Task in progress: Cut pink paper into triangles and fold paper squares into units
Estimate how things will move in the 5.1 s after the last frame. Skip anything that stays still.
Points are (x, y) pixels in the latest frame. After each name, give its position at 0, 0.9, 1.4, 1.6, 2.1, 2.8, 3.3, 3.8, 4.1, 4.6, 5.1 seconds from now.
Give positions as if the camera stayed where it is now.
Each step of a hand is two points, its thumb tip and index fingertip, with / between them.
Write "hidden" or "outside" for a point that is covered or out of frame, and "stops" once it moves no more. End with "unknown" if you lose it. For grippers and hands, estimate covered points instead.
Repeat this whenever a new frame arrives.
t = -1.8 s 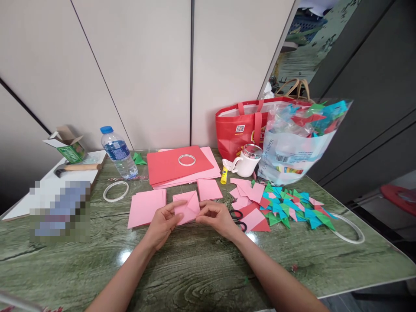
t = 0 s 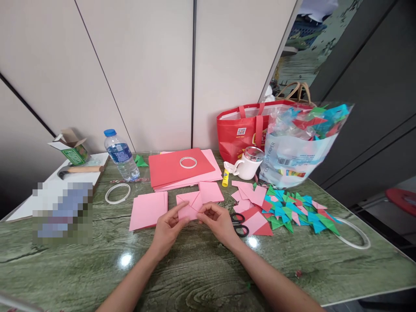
pink origami paper square: (190, 205) (190, 206) (187, 204) (186, 205) (192, 204) (191, 205) (192, 207) (189, 205) (188, 212) (191, 214) (193, 221)
left hand: (190, 218)/(188, 202) (190, 219)/(187, 200) (188, 216)/(184, 200) (187, 215)/(183, 199) (193, 220)/(190, 204) (192, 220)/(192, 207) (192, 220)/(190, 207) (186, 214)/(185, 203) (185, 213)/(182, 200) (186, 212)/(184, 199) (191, 216)/(192, 210)
right hand: (198, 216)/(200, 215) (198, 214)/(198, 213) (197, 218)/(196, 209) (198, 216)/(196, 209) (198, 215)/(200, 212) (197, 217)/(197, 213) (196, 220)/(200, 217) (199, 216)/(196, 209) (199, 215)/(197, 212) (200, 213)/(199, 208) (200, 214)/(199, 206)

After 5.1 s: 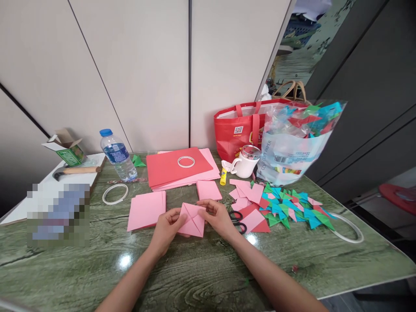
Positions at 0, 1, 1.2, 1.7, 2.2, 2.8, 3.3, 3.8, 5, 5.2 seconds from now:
pink origami paper square: (192, 220) (189, 222) (188, 217) (189, 224) (189, 222) (188, 219) (190, 222) (191, 227) (190, 206) (190, 203)
left hand: (189, 215)/(190, 209) (190, 216)/(188, 224) (187, 211)/(190, 217) (190, 214)/(194, 225) (189, 214)/(192, 224) (188, 213)/(190, 224) (189, 216)/(186, 207) (189, 216)/(187, 216) stops
right hand: (198, 213)/(197, 205) (196, 212)/(195, 210) (194, 217)/(195, 209) (192, 224)/(193, 215) (196, 211)/(196, 212) (196, 214)/(199, 210) (196, 217)/(195, 209) (195, 218)/(194, 213) (202, 214)/(197, 216) (200, 215)/(197, 216)

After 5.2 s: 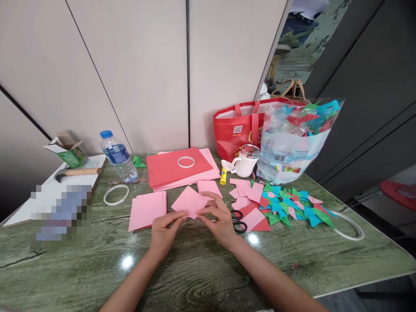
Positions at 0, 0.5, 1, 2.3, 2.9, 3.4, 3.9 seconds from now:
pink origami paper square: (190, 202) (188, 202) (189, 204) (189, 206) (189, 210) (192, 211) (189, 209)
left hand: (185, 218)/(188, 214) (187, 219)/(189, 215) (189, 217)/(188, 215) (190, 216)/(183, 206) (191, 217)/(188, 212) (195, 222)/(193, 214) (192, 219)/(188, 210)
right hand: (200, 214)/(197, 215) (195, 218)/(197, 211) (193, 218)/(196, 216) (193, 218)/(205, 210) (191, 221)/(194, 212) (193, 217)/(194, 212) (194, 221)/(194, 206)

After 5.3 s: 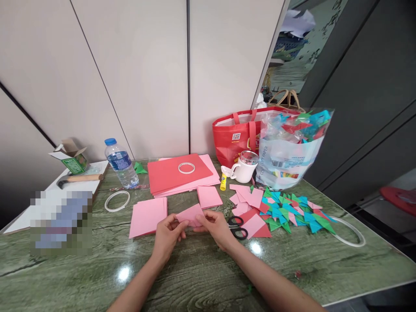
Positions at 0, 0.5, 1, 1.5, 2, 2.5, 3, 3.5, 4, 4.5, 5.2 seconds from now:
pink origami paper square: (191, 217) (192, 223) (194, 218) (193, 219) (193, 224) (191, 226) (190, 219) (189, 225) (190, 226) (193, 224) (193, 229)
left hand: (190, 221)/(188, 221) (188, 228)/(189, 221) (189, 224)/(190, 220) (187, 222)/(188, 221) (185, 224)/(193, 223) (183, 224)/(192, 225) (190, 221)/(185, 210) (188, 217)/(187, 213) (189, 218)/(189, 217) (191, 224)/(194, 223) (188, 222)/(190, 226)
right hand: (197, 216)/(195, 221) (198, 226)/(193, 221) (195, 223)/(197, 222) (195, 224)/(194, 221) (200, 222)/(195, 223) (197, 223)/(197, 222) (196, 223)/(195, 219) (192, 232)/(192, 220) (191, 233)/(191, 227) (194, 225)/(193, 225) (192, 228)/(194, 226)

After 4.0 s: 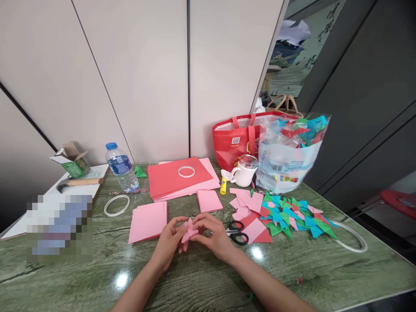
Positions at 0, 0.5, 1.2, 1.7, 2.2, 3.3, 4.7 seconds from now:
pink origami paper square: (190, 231) (193, 228) (194, 233) (190, 227) (190, 226) (196, 226) (213, 204)
left hand: (190, 222)/(190, 221) (191, 229)/(194, 227) (189, 227)/(190, 230) (195, 228)/(194, 236) (193, 227)/(192, 231) (197, 233)/(194, 242) (179, 217)/(178, 208)
right hand: (191, 237)/(191, 231) (194, 230)/(194, 229) (192, 232)/(194, 230) (195, 226)/(196, 225) (197, 225)/(196, 222) (194, 226)/(194, 231) (212, 201)/(215, 206)

